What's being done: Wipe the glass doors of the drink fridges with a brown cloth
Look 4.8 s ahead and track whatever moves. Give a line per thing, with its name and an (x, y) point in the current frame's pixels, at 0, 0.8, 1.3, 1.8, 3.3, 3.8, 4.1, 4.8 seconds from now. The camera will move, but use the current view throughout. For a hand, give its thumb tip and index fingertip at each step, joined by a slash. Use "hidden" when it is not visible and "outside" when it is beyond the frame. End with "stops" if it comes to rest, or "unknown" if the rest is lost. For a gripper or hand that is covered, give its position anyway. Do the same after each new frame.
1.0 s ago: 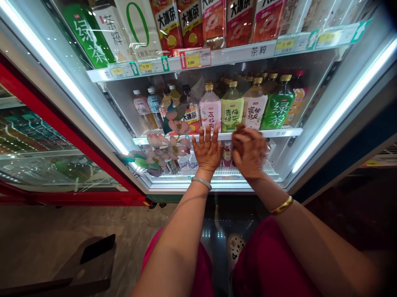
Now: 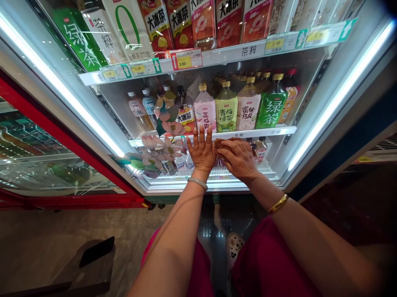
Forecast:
brown cloth: (222, 149) (237, 139) (253, 134) (241, 138) (259, 140) (266, 138) (259, 139) (315, 138)
left hand: (213, 143)/(210, 129) (213, 143)/(208, 128) (213, 143)/(210, 129) (214, 142)/(209, 129) (238, 144)/(231, 128) (239, 143)/(229, 127) (247, 143)/(242, 128) (250, 146)/(250, 130)
right hand: (227, 154)/(221, 148) (233, 148)/(231, 138) (248, 141)/(249, 129) (239, 147)/(237, 138) (257, 143)/(253, 136) (260, 141)/(257, 133) (257, 144)/(254, 137) (312, 138)/(337, 120)

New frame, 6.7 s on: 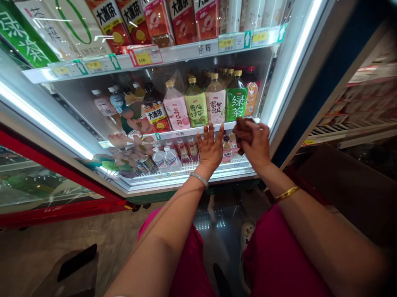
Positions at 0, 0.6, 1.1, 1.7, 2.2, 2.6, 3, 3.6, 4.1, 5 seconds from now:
brown cloth: (243, 133) (227, 137) (214, 140) (188, 150) (176, 147) (164, 157) (165, 162) (181, 158) (197, 147) (210, 141)
left hand: (219, 142)/(221, 127) (214, 148)/(215, 133) (204, 146)/(202, 132) (186, 153)/(185, 139) (175, 154)/(172, 141) (163, 161)/(158, 147) (166, 166)/(160, 152) (180, 164)/(175, 149) (187, 160)/(182, 145) (191, 159)/(187, 143)
right hand: (245, 143)/(246, 124) (229, 147)/(231, 130) (216, 148)/(215, 132) (193, 158)/(190, 143) (182, 154)/(177, 138) (171, 162)/(161, 151) (172, 167)/(163, 157) (188, 165)/(179, 152) (200, 155)/(196, 139) (210, 151)/(210, 135)

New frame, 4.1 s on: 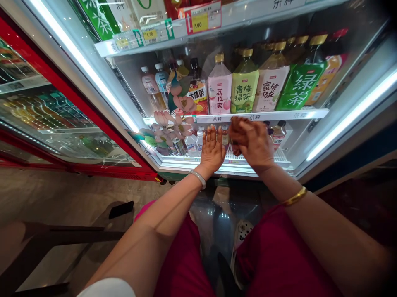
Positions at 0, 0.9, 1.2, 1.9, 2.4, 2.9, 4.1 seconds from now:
brown cloth: (239, 134) (257, 129) (235, 148) (263, 134) (254, 143) (255, 147) (244, 102)
left hand: (222, 147)/(220, 130) (227, 146)/(226, 129) (229, 146)/(227, 128) (240, 150)/(244, 133) (244, 151)/(248, 133) (247, 151)/(253, 135) (238, 120)/(238, 92)
right hand: (240, 143)/(240, 124) (254, 141)/(258, 122) (240, 154)/(236, 141) (257, 142)/(265, 126) (253, 148)/(259, 138) (256, 153)/(262, 143) (261, 120)/(262, 97)

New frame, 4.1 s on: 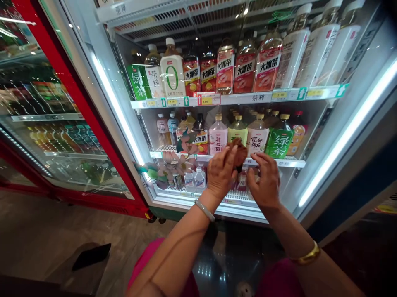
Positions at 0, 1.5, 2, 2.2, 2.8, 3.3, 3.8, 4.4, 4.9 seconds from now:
brown cloth: (238, 154) (212, 128) (224, 134) (246, 140) (243, 141) (236, 137) (232, 138) (227, 136) (227, 133)
left hand: (233, 166)/(233, 148) (212, 145)/(206, 117) (226, 148)/(220, 123) (242, 156)/(247, 130) (238, 157)/(246, 131) (232, 152)/(234, 125) (229, 154)/(229, 128) (224, 153)/(226, 126) (223, 150)/(225, 123)
right hand: (251, 169)/(250, 153) (233, 125)/(236, 103) (248, 126)/(244, 108) (251, 126)/(252, 107) (255, 123)/(273, 98) (254, 123)/(273, 99) (256, 123)/(273, 99) (256, 124)/(268, 102) (257, 125)/(269, 102)

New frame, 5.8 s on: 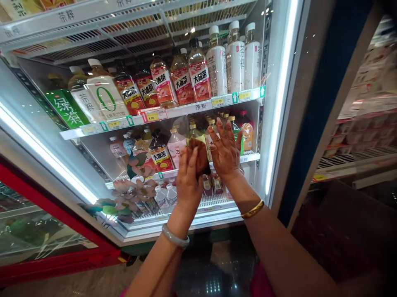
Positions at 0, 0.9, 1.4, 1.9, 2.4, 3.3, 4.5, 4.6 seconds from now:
brown cloth: (198, 157) (181, 148) (202, 153) (211, 157) (219, 152) (255, 137) (321, 124) (325, 127)
left hand: (195, 173)/(196, 148) (187, 165)/(174, 140) (202, 170)/(198, 144) (210, 173)/(210, 149) (216, 169)/(219, 145) (247, 152)/(262, 128) (312, 138)/(328, 117) (314, 139)/(336, 119)
right hand: (211, 145)/(209, 127) (215, 144)/(216, 124) (216, 143)/(215, 125) (221, 143)/(215, 128) (228, 144)/(221, 130) (269, 136)/(261, 120) (336, 131)/(332, 116) (340, 132)/(335, 119)

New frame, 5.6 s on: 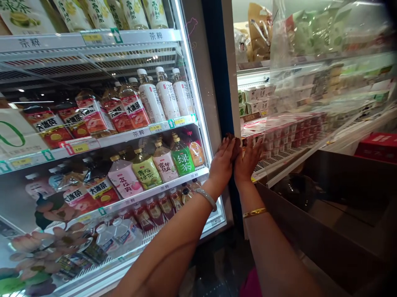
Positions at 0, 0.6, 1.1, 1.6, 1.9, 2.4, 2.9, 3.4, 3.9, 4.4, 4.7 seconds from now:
brown cloth: (233, 147) (240, 148) (238, 154) (241, 168) (240, 164) (233, 161) (231, 160) (225, 151) (201, 165) (193, 166) (170, 174)
left hand: (227, 160)/(235, 139) (235, 158)/(247, 145) (244, 163)/(251, 155) (238, 177)/(247, 169) (232, 175)/(242, 165) (224, 170)/(232, 156) (221, 168)/(231, 155) (215, 170)/(219, 150) (188, 191)/(180, 173) (169, 192)/(163, 174) (162, 196)/(155, 179)
right hand: (241, 147)/(249, 136) (248, 153)/(253, 142) unknown

